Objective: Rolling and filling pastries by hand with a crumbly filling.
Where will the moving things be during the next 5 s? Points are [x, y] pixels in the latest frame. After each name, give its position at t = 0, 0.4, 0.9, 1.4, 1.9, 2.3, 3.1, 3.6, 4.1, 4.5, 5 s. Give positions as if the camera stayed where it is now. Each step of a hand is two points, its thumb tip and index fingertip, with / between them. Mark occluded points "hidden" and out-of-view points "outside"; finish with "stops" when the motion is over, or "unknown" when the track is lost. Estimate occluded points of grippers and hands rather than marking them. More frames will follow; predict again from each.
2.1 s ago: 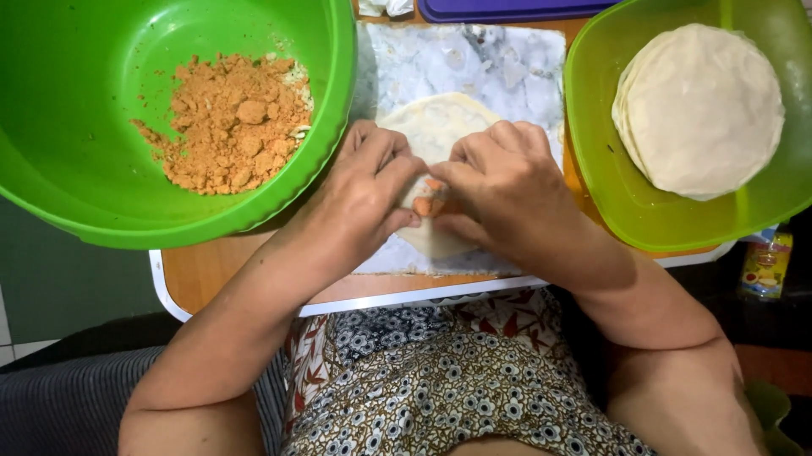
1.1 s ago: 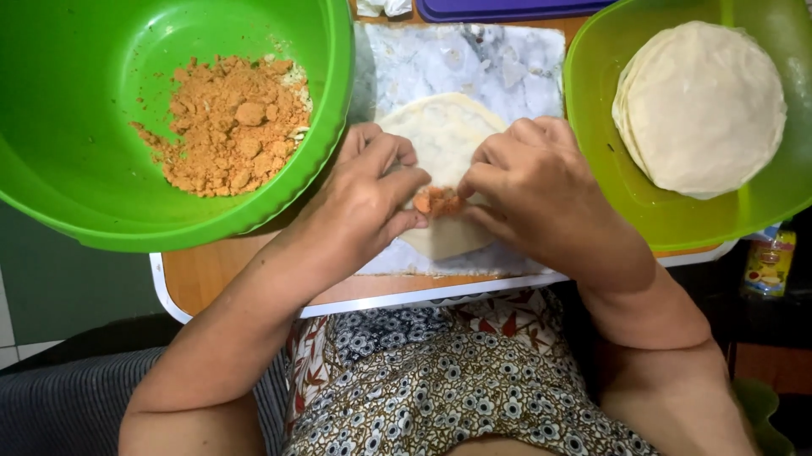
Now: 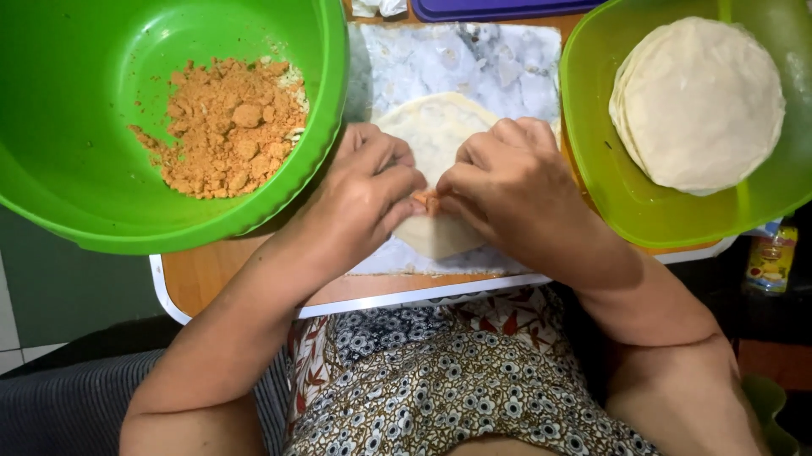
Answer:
thin pastry wrapper with orange filling: [435, 175] [435, 175] [435, 175] [434, 171] [433, 165] [429, 163] [428, 158] [437, 157] [436, 154] [436, 155] [423, 155]
left hand: [419, 215]/[420, 181] [426, 214]/[418, 205] [412, 196]/[425, 188] [409, 238]/[403, 227] [421, 236]/[413, 220] [410, 196]/[414, 184] [425, 238]/[455, 213] [447, 265]/[475, 217] [465, 285]/[468, 212] [472, 287]/[477, 203] [438, 232]/[454, 131]
right hand: [441, 203]/[449, 194] [452, 196]/[465, 186] [461, 212]/[452, 201] [437, 260]/[439, 250] [436, 224]/[438, 222] [439, 194]/[439, 191] [456, 183]/[462, 147] [499, 237]/[488, 218] [506, 221]/[494, 209] [486, 210]/[486, 200] [466, 232]/[452, 206]

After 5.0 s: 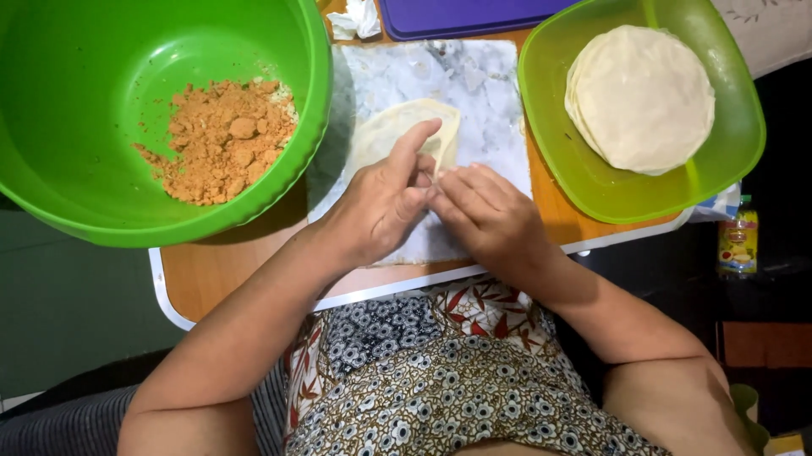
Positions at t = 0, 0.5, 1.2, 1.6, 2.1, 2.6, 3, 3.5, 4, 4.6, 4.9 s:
thin pastry wrapper with orange filling: [406, 149] [404, 151] [409, 150] [400, 158] [390, 159] [376, 179] [404, 179] [405, 167] [418, 162] [422, 152] [424, 152]
left hand: [421, 196]/[430, 124] [410, 180]/[424, 124] [434, 217]/[422, 168] [440, 264]/[432, 215] [439, 272]/[429, 205] [431, 269]/[424, 193] [351, 208]/[393, 190] [373, 210]/[340, 178] [397, 196]/[388, 181] [429, 224]/[424, 199] [443, 240]/[435, 202]
right hand: [449, 214]/[434, 189] [437, 212]/[425, 190] [431, 211]/[431, 161] [482, 173]/[434, 109] [414, 147]/[405, 131] [353, 159]/[345, 154] [357, 157]/[354, 151] [372, 150]/[371, 139] [414, 141]/[411, 130] [433, 152]/[430, 153] [458, 123]/[437, 129]

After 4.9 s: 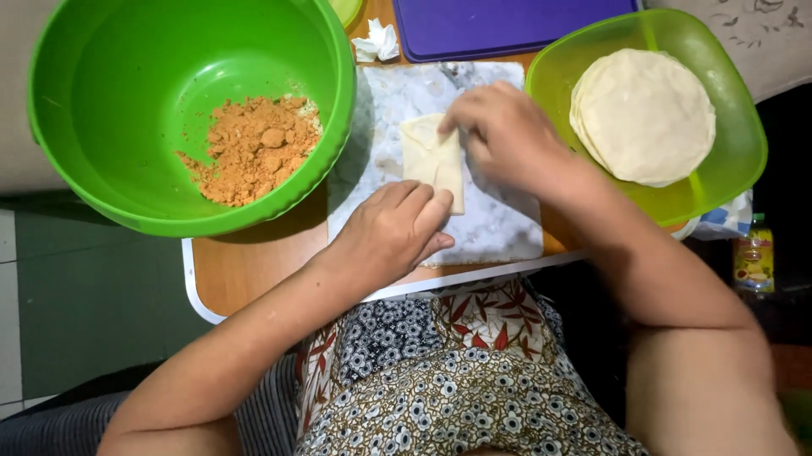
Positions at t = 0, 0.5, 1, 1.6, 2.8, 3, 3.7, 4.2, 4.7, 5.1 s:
left hand: [449, 243]/[441, 207] [397, 121]/[393, 100] [408, 120]/[403, 115] [386, 110]/[396, 87] [406, 125]/[403, 91] [405, 128]/[404, 94] [409, 128]/[414, 100] [404, 118]/[404, 94] [401, 158]/[404, 148] [411, 181]/[419, 169]
right hand: [465, 137]/[446, 142] [434, 121]/[442, 104] [431, 111]/[434, 96] [403, 128]/[410, 113] [429, 115]/[434, 102] [428, 118]/[434, 112] [431, 125]/[436, 115] [435, 107]/[435, 98] [439, 159]/[428, 156] [436, 166]/[432, 157]

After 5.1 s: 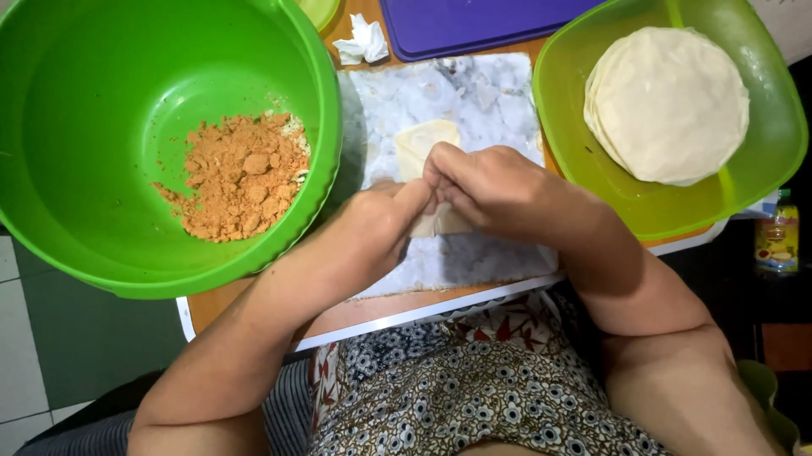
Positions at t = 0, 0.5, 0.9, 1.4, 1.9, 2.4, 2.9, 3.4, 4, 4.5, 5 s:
thin pastry wrapper with orange filling: [430, 179] [428, 177] [428, 176] [436, 172] [437, 166] [437, 163] [432, 154] [432, 153] [429, 130] [435, 121] [431, 119]
left hand: [417, 213]/[426, 200] [418, 254]/[429, 201] [425, 229]/[426, 185] [426, 201]/[427, 169] [432, 208]/[429, 173] [420, 180]/[430, 156] [419, 177]/[418, 171] [433, 204]/[425, 162] [417, 136]/[408, 117] [430, 148]/[423, 110] [414, 126]/[408, 105]
right hand: [445, 194]/[439, 184] [456, 245]/[414, 187] [463, 212]/[406, 159] [454, 206]/[429, 134] [460, 179]/[442, 130] [457, 159]/[446, 125] [451, 174]/[449, 169] [453, 188]/[440, 161] [449, 117]/[450, 109] [444, 134]/[444, 109] [451, 109]/[455, 78]

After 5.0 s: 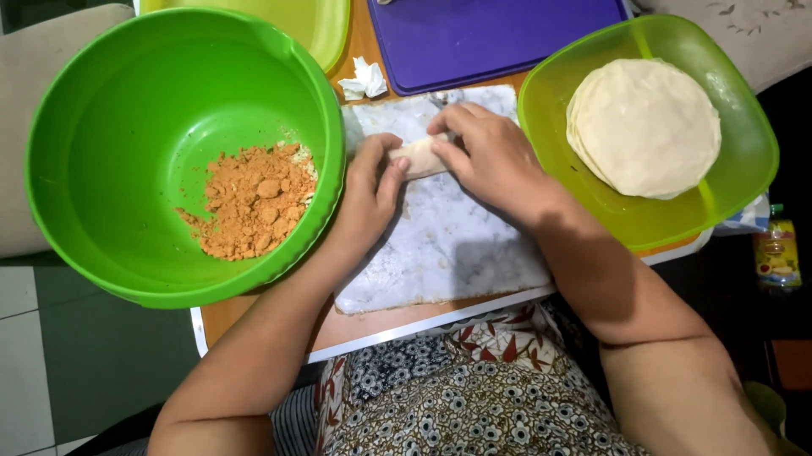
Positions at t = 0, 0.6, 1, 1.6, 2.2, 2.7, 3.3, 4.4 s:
thin pastry wrapper with orange filling: [420, 157] [414, 156] [400, 168] [382, 171] [402, 165] [419, 156] [415, 140] outside
left hand: [406, 164]/[399, 146] [384, 164]/[371, 113] [376, 154]/[350, 107] [365, 149]/[343, 104] [362, 151]/[361, 101] [375, 151]/[375, 101] stops
right hand: [436, 148]/[437, 122] [400, 185]/[405, 103] [387, 205]/[378, 133] [386, 203]/[378, 118] [399, 199]/[386, 117] [414, 142]/[397, 120] [414, 159]/[398, 120] outside

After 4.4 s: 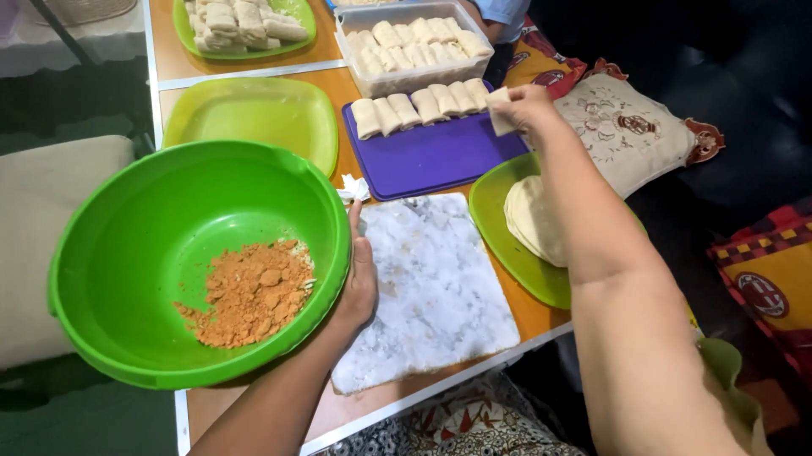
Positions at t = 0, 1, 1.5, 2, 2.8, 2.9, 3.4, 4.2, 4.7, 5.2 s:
thin pastry wrapper with orange filling: [502, 111] [502, 122] [494, 122] [495, 126] [498, 115] stops
left hand: [362, 238]/[357, 203] [368, 231]/[360, 195] [369, 233]/[362, 199] [374, 233]/[365, 199] [423, 266]/[416, 216] [441, 280]/[441, 232] [519, 242]/[546, 227] [543, 252]/[557, 244] [551, 243]/[564, 236] [553, 235]/[559, 219]
right hand: [491, 108]/[494, 100] [495, 112]/[499, 112] [486, 113]/[494, 114] [492, 119]/[507, 121] [570, 128]/[577, 100] [595, 162]/[597, 135] [599, 218]/[594, 204] [580, 231]/[573, 227] [573, 241]/[567, 237] [555, 237]/[555, 234]

